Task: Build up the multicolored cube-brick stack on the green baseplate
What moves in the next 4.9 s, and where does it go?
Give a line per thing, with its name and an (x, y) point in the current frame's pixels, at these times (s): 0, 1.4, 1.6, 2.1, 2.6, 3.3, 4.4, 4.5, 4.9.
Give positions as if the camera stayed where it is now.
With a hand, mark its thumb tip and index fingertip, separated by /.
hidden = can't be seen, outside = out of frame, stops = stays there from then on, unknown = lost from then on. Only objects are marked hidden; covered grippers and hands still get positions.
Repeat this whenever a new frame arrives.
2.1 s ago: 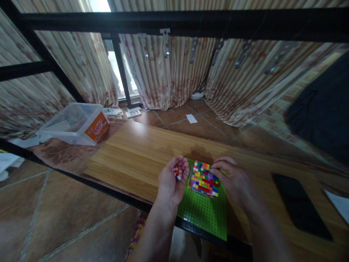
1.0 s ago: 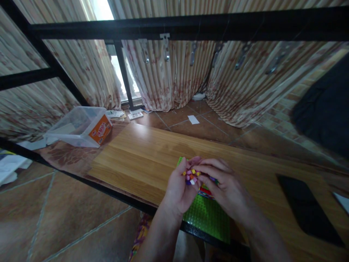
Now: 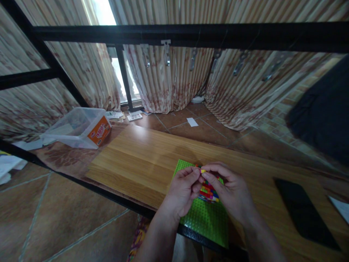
small yellow brick: (203, 171) (212, 174) hidden hidden hidden hidden hidden hidden hidden
small magenta brick: hidden (193, 167) (197, 170) (206, 172) (224, 171) (217, 173) hidden hidden hidden
left hand: (205, 169)/(201, 177) (198, 166)/(194, 172) (202, 168)/(198, 175) (210, 170)/(206, 178) (198, 164)/(199, 170) (181, 158)/(192, 166) (179, 158)/(196, 161) (180, 158)/(197, 162) (182, 158)/(198, 162)
right hand: (205, 173)/(200, 172) (211, 174)/(211, 172) (211, 174)/(210, 171) (210, 175)/(204, 173) (227, 171)/(223, 172) (215, 174)/(216, 172) (197, 180)/(190, 178) (196, 180)/(189, 178) (195, 180)/(186, 175)

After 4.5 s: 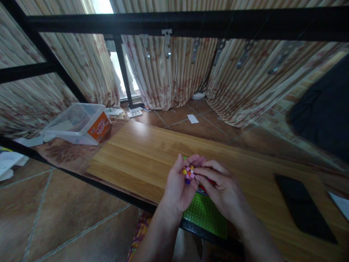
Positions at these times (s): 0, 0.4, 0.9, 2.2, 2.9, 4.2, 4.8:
handful of small colored bricks: (188, 174) (188, 175) (186, 175) (180, 173) hidden hidden hidden
green baseplate with multicolored brick stack: (204, 199) (204, 199) (204, 199) (204, 199) (204, 199) (208, 188) (203, 191)
small white brick: (193, 175) (193, 174) (201, 168) (220, 170) (217, 167) hidden hidden
small yellow brick: hidden hidden hidden (232, 146) (232, 146) (232, 143) (232, 153)
left hand: (181, 154)/(198, 157) (183, 154)/(199, 158) (183, 155)/(197, 158) (180, 159)/(185, 159) (188, 161)/(190, 161) (198, 158)/(196, 156) (195, 157)/(194, 157)
right hand: (197, 175)/(190, 173) (196, 175)/(187, 171) (206, 171)/(201, 169) (222, 172)/(219, 173) (216, 170)/(214, 163) (230, 145)/(229, 145) (231, 155)/(228, 152)

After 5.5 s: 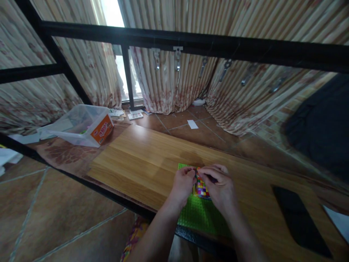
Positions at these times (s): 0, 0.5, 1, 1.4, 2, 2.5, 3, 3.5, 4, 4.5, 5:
small pink brick: hidden hidden hidden hidden hidden hidden hidden hidden (191, 170) (193, 172) (209, 171)
left hand: (198, 171)/(199, 172) (196, 173)/(200, 172) (197, 173)/(200, 171) (197, 172)/(200, 171) (196, 173)/(199, 171) (197, 172)/(201, 170) (196, 173)/(199, 170) (196, 174)/(201, 172) (182, 158)/(189, 158) (181, 157)/(195, 156) (186, 165)/(190, 165)
right hand: (200, 173)/(196, 174) (200, 174)/(197, 173) (204, 173)/(204, 174) (204, 174)/(202, 175) (202, 174)/(200, 175) (202, 174)/(199, 174) (201, 172)/(202, 168) (198, 172)/(199, 168) (212, 166)/(209, 165) (194, 175)/(191, 172) (208, 173)/(205, 172)

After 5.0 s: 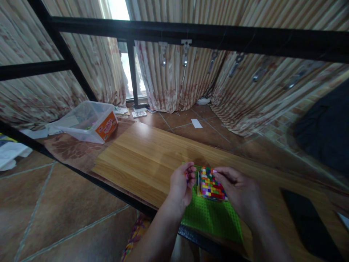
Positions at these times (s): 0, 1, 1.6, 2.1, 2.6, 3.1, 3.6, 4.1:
small pink brick: (214, 171) (208, 173) (207, 174) hidden hidden hidden hidden hidden
small pink-purple brick: hidden hidden hidden (192, 175) (197, 174) (211, 174) stops
left hand: (191, 164)/(194, 164) (204, 173)/(203, 173) (203, 174)/(203, 171) (184, 157)/(197, 158) (184, 156)/(202, 158) (195, 167)/(197, 168) (198, 168)/(200, 168) (198, 168)/(200, 168)
right hand: (214, 173)/(210, 172) (209, 172)/(208, 173) (209, 173)/(207, 177) (207, 174)/(201, 173) (201, 174)/(196, 173) (214, 175)/(209, 174) (209, 173)/(208, 176) (214, 169)/(216, 169)

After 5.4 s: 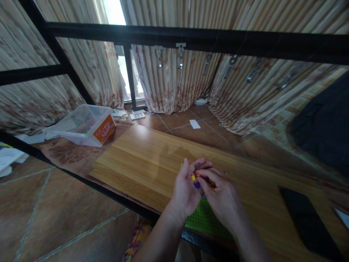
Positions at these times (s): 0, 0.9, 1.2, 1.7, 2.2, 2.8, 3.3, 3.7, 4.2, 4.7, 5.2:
small orange brick: (197, 175) (220, 172) (211, 173) hidden hidden hidden hidden hidden hidden hidden hidden
small light pink brick: hidden (197, 168) (195, 167) (198, 168) (205, 172) (217, 172) (211, 173) hidden hidden hidden hidden
small dark purple brick: (197, 185) hidden hidden hidden hidden hidden hidden (192, 182) (195, 180) (219, 172) (216, 175)
small yellow brick: (193, 178) hidden hidden hidden hidden hidden hidden (189, 178) (192, 179) (185, 177) (184, 177)
left hand: (187, 158)/(203, 161) (199, 164)/(198, 171) (196, 162)/(196, 168) (200, 165)/(199, 171) (207, 166)/(206, 176) (198, 164)/(202, 169) (187, 159)/(194, 164) (180, 156)/(197, 159) (180, 156)/(199, 159) (178, 157)/(191, 159) (178, 157)/(189, 159)
right hand: (200, 177)/(194, 174) (220, 173)/(220, 172) (212, 176)/(211, 174) (208, 174)/(209, 170) (213, 174)/(210, 167) (219, 174)/(216, 174) (212, 174)/(212, 172) (209, 172)/(211, 168) (198, 182)/(196, 179) (221, 174)/(218, 172) (218, 174)/(216, 172)

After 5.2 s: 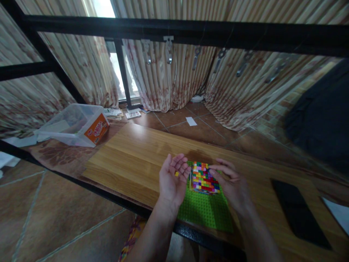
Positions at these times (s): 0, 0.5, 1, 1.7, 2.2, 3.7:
small yellow brick: (177, 174) (176, 173) (182, 174) (210, 166) (218, 168) (215, 170)
left hand: (171, 154)/(181, 156) (170, 155)/(181, 157) (173, 154)/(189, 156) (179, 155)/(191, 157) (206, 176)/(196, 163) (208, 183)/(199, 163)

